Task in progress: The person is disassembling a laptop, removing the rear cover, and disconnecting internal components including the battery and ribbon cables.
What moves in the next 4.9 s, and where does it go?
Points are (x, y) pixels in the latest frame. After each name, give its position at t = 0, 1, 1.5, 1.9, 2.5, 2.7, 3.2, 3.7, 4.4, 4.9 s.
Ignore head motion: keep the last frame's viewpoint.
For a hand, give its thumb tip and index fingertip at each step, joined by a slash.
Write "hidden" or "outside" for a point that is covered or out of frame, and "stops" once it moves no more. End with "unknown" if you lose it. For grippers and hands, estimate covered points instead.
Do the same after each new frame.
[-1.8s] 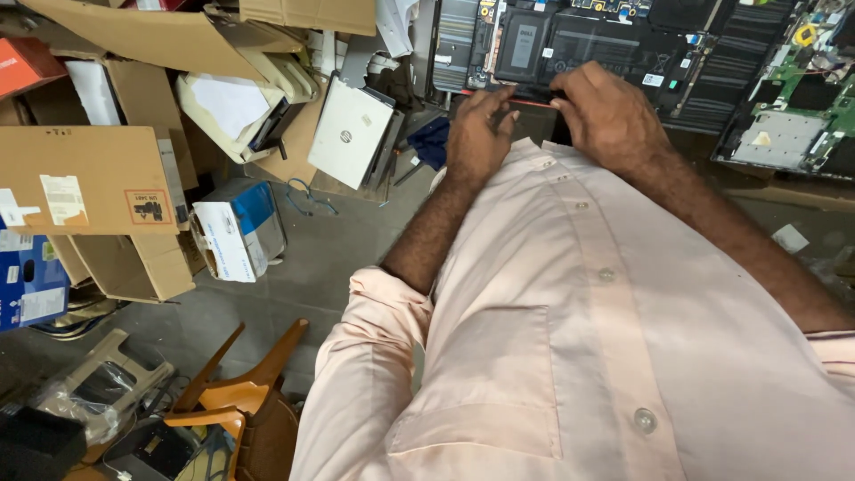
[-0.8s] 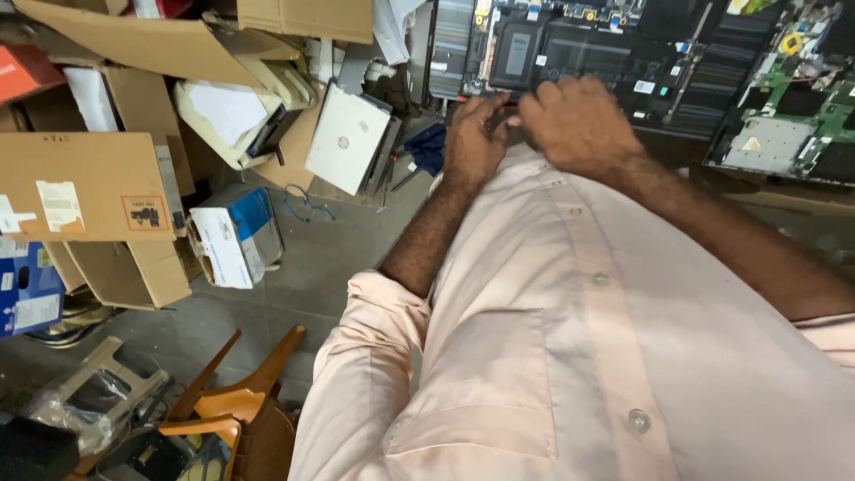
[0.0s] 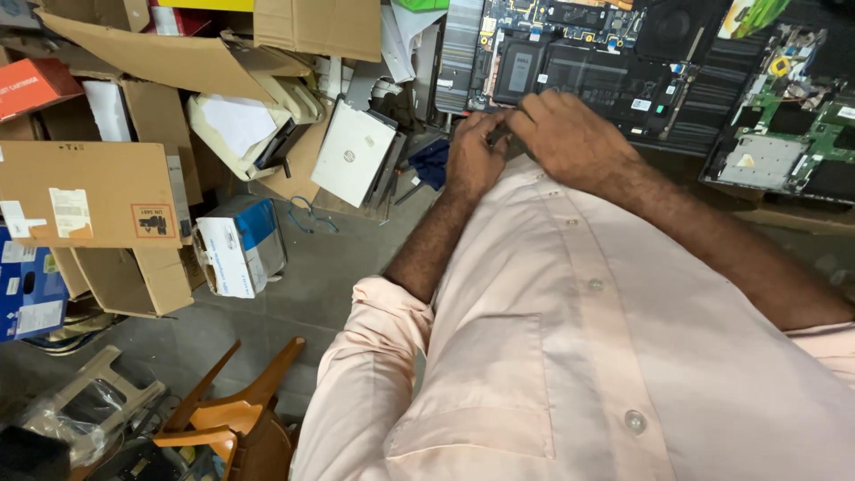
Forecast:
small black screwdriver: hidden hidden hidden hidden (706, 138) (698, 139) (722, 136) (683, 141) (664, 141) (676, 120)
left hand: (505, 140)/(508, 110) (509, 126)/(506, 109) (513, 118)/(513, 114) (510, 119)/(511, 109) (508, 120)/(509, 107) (508, 120)/(506, 111) (509, 119)/(506, 110) (508, 120)/(506, 109) (514, 114)/(508, 97) (516, 119)/(499, 83)
right hand: (530, 141)/(518, 121) (526, 134)/(532, 105) (547, 141)/(528, 112) (552, 144)/(535, 122) (696, 140)/(708, 135) (689, 143)/(696, 137) (703, 129)/(717, 130) (661, 131)/(658, 128) (633, 137)/(638, 131) (652, 118)/(669, 97)

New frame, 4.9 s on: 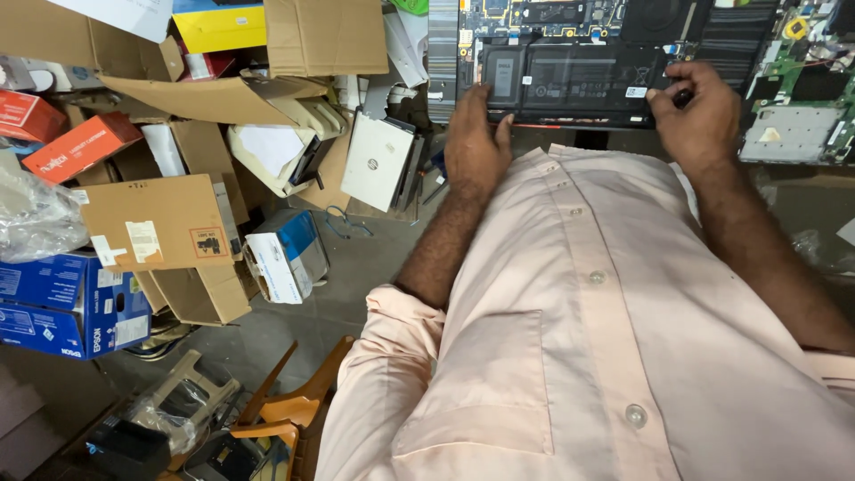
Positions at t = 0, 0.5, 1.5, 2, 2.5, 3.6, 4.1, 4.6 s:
small black screwdriver: (681, 98) (671, 109) (679, 103) (585, 41) (471, 54) hidden (444, 74) (446, 74)
left hand: (507, 119)/(484, 84) (508, 112)/(478, 75) (495, 109)/(459, 60) (436, 142)/(405, 112) (405, 221)/(389, 211) (424, 256)/(412, 251) stops
right hand: (654, 98)/(671, 73) (644, 107)/(672, 76) (646, 103)/(675, 69) (577, 60)/(593, 24) (466, 62)/(468, 45) (449, 79)/(456, 59) (461, 78)/(434, 54) (448, 76)/(447, 62)

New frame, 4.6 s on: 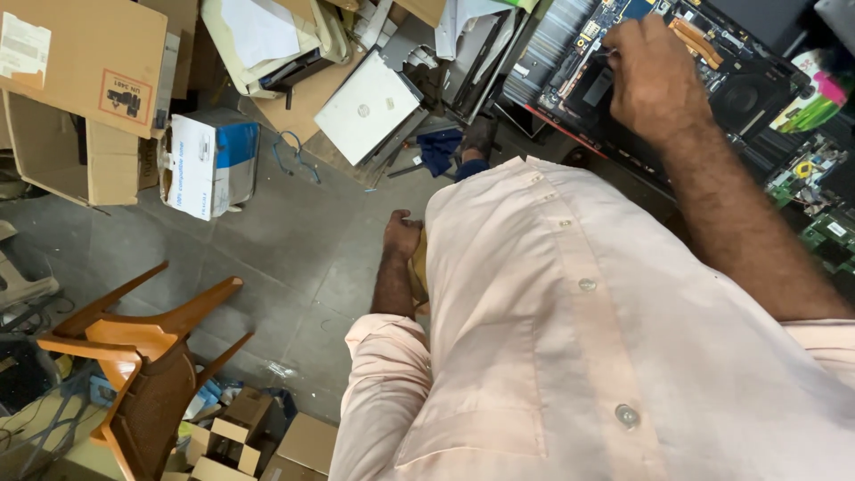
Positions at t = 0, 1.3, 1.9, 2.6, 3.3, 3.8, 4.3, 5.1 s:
black laptop battery: (605, 107) (605, 107) (605, 107) (594, 129) (591, 137) (594, 137) (595, 141) (607, 126)
small black screwdriver: (608, 53) (619, 56) (756, 171) (711, 213) (713, 215) (724, 216) (731, 207) (786, 197)
left hand: (420, 223)/(407, 213) (420, 219)/(408, 209) (515, 139)/(516, 125) (618, 132)/(609, 79) (628, 138)/(604, 78) (629, 139)/(603, 77) (619, 134)/(596, 82) (611, 87)/(609, 78)
right hand: (608, 57)/(618, 42) (622, 66)/(633, 49) (732, 163)/(748, 164) (694, 203)/(718, 185) (690, 205)/(691, 195) (707, 197)/(699, 202) (710, 187)/(710, 189) (768, 175)/(768, 161)

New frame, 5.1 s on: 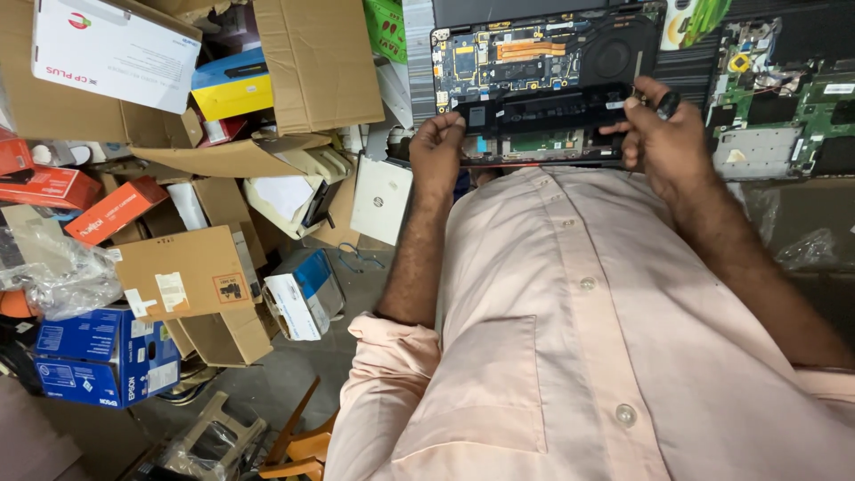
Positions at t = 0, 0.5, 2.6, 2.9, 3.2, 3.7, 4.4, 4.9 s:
small black screwdriver: (665, 106) (675, 77) hidden (584, 123) (581, 125) (613, 120) (693, 102) hidden
left hand: (461, 123)/(459, 116) (465, 96)/(463, 91) unknown
right hand: (629, 104)/(635, 85) (638, 71)/(628, 62) unknown

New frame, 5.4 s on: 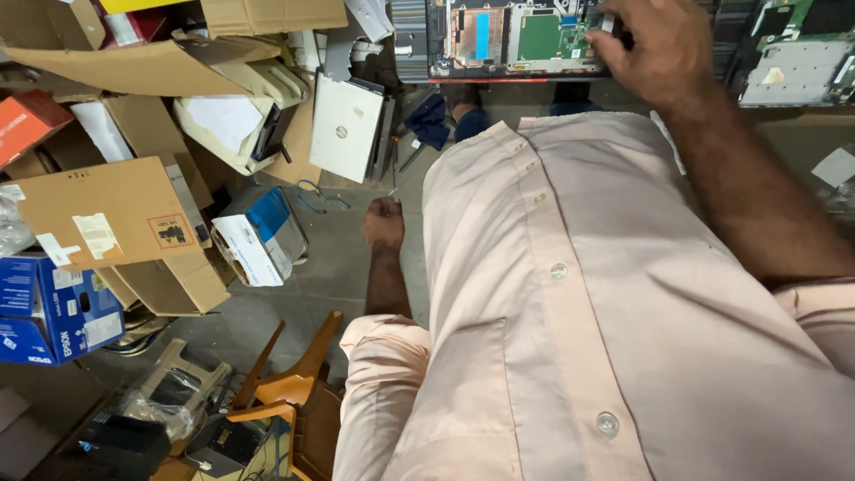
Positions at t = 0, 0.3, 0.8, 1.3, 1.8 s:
left hand: (396, 199)/(391, 204) (406, 179)/(401, 180) (408, 205)/(404, 208) (414, 196)/(410, 196) (413, 198)/(407, 199)
right hand: (600, 38)/(614, 15) (597, 36)/(602, 24) (605, 31)/(591, 29) stops

